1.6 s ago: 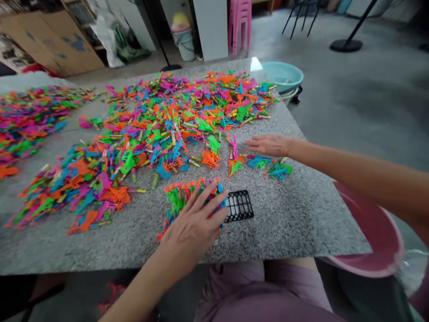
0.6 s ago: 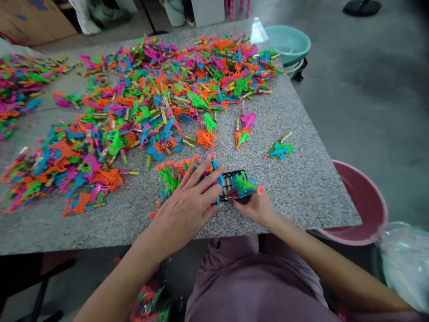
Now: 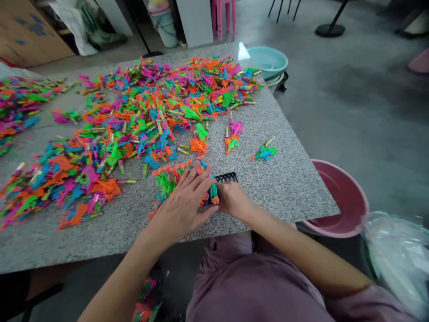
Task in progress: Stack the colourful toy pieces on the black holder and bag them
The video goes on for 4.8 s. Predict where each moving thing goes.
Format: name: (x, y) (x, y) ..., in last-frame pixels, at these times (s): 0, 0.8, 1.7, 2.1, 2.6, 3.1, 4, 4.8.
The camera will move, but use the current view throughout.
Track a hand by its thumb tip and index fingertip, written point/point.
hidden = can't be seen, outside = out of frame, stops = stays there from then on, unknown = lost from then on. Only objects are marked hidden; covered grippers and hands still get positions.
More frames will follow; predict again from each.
blue and green toy gun pair: (265, 153) (267, 158) (210, 170) (206, 167) hidden hidden hidden hidden
green and orange toy gun pair: (232, 142) (232, 142) (232, 142) (232, 142) (232, 120) (226, 146) (216, 193) hidden
pink toy gun pair: (236, 127) (236, 127) (236, 127) (236, 127) (236, 127) (236, 127) (236, 127) (221, 152)
left hand: (214, 205)/(215, 189) (217, 206)/(221, 183) (209, 198)/(218, 190) (219, 199)/(221, 182) (217, 198)/(221, 182) (216, 197)/(222, 177) (216, 196)/(222, 181) (231, 152)/(231, 153)
right hand: (215, 203)/(215, 196) (273, 145)/(269, 150) (219, 173)/(212, 170) (232, 133)/(230, 136) (234, 140)/(233, 136) unknown

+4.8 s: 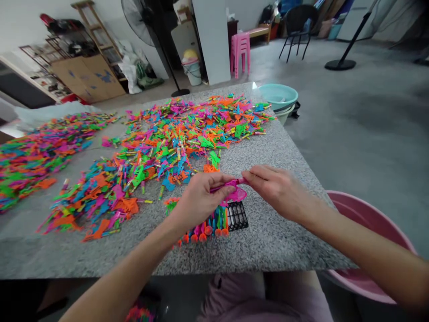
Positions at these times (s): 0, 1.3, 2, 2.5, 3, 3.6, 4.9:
pink toy gun pair: (231, 191) (234, 192) (220, 193) stops
green toy gun pair: (214, 159) (214, 159) (214, 159) (240, 157) (242, 219) (233, 219) (229, 217)
orange toy gun pair: (210, 169) (210, 169) (210, 169) (210, 169) (210, 169) (210, 169) (243, 162)
left hand: (241, 187)/(242, 187) (220, 229)/(232, 218) (224, 232)/(231, 218) (222, 232)/(233, 218) (223, 229)/(233, 216) (231, 232)/(232, 211) (227, 227)/(234, 215)
right hand: (249, 184)/(243, 186) (231, 201)/(228, 202) (226, 188)/(220, 188) (236, 174)/(234, 173) (235, 227)/(236, 225) (235, 225)/(229, 221) (256, 170)/(254, 170)

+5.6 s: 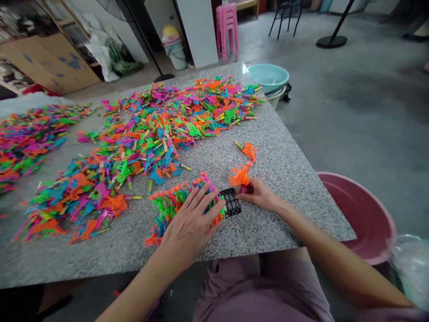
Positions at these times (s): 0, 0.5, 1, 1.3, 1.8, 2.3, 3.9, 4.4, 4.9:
orange toy gun pair: (241, 175) (238, 185) (223, 186) (225, 183) (214, 182) (214, 182) hidden hidden hidden
orange toy gun pair: (249, 151) (249, 151) (249, 151) (249, 151) (253, 156) (257, 161) (243, 197) (228, 198) (240, 192)
right hand: (237, 196)/(241, 193) (228, 191)/(225, 189) (226, 189)/(222, 187) (224, 194)/(220, 192) (232, 154)/(224, 154) (265, 159)/(265, 159) (235, 206)/(239, 208) (233, 210)/(229, 208) (232, 203)/(233, 204)

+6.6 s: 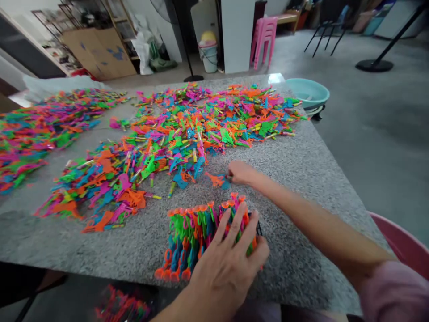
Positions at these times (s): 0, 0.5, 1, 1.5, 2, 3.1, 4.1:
blue and orange toy gun pair: hidden (293, 216) (258, 212) (255, 213) stops
green and pink toy gun pair: hidden hidden hidden hidden (281, 196) (276, 237) (259, 233)
left hand: (259, 263)/(260, 243) (254, 254)/(262, 240) (256, 256)/(264, 243) (258, 260)/(257, 249) (255, 254)/(262, 247) (257, 253)/(268, 234) (255, 247)/(264, 222)

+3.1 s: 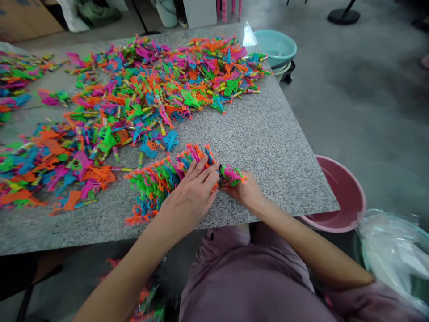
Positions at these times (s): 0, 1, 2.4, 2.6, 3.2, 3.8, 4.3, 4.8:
green and pink toy gun pair: (232, 176) (216, 174) (213, 170) (213, 170) hidden hidden hidden hidden
green and blue toy gun pair: (218, 103) (218, 103) (234, 164) (219, 162) (208, 164) (214, 173) (214, 173) hidden
blue toy gun pair: hidden hidden hidden hidden hidden (189, 139) (233, 147) (244, 175)
orange and pink toy gun pair: hidden hidden hidden hidden hidden hidden (236, 162) (238, 153)
left hand: (215, 189)/(223, 174) (214, 186)/(219, 165) (212, 189)/(217, 190) (212, 189)/(217, 190) (214, 193)/(215, 192) (211, 204)/(215, 198) (217, 200)/(226, 194) (218, 196)/(224, 192)
right hand: (223, 185)/(225, 184) (225, 192)/(217, 190) (217, 169)/(218, 168) (209, 169)/(207, 168) (206, 164)/(205, 167) (195, 146)/(197, 145) (225, 147)/(233, 152) (235, 191)/(239, 186)

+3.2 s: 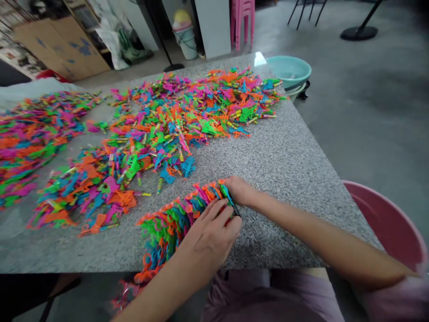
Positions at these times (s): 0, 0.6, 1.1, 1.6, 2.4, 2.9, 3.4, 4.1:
green and blue toy gun pair: (226, 193) (232, 203) (232, 203) hidden hidden hidden hidden hidden
blue toy gun pair: hidden (209, 169) (253, 178) (266, 210) (240, 215) (237, 216) stops
orange and pink toy gun pair: hidden hidden (256, 194) (260, 187) (260, 187) (260, 187) (260, 187) (286, 179)
left hand: (235, 234)/(236, 232) (232, 248)/(236, 241) (239, 244)/(248, 237) (240, 239)/(246, 233) (238, 235)/(243, 233) (238, 238)/(244, 228) (245, 237)/(249, 231) (243, 235)/(248, 231)
right hand: (225, 194)/(224, 196) (214, 176)/(215, 174) (245, 178)/(253, 182) (256, 227)/(261, 222) (249, 224)/(242, 218) (262, 205)/(250, 198) (268, 181)/(258, 176) (277, 195)/(292, 184)

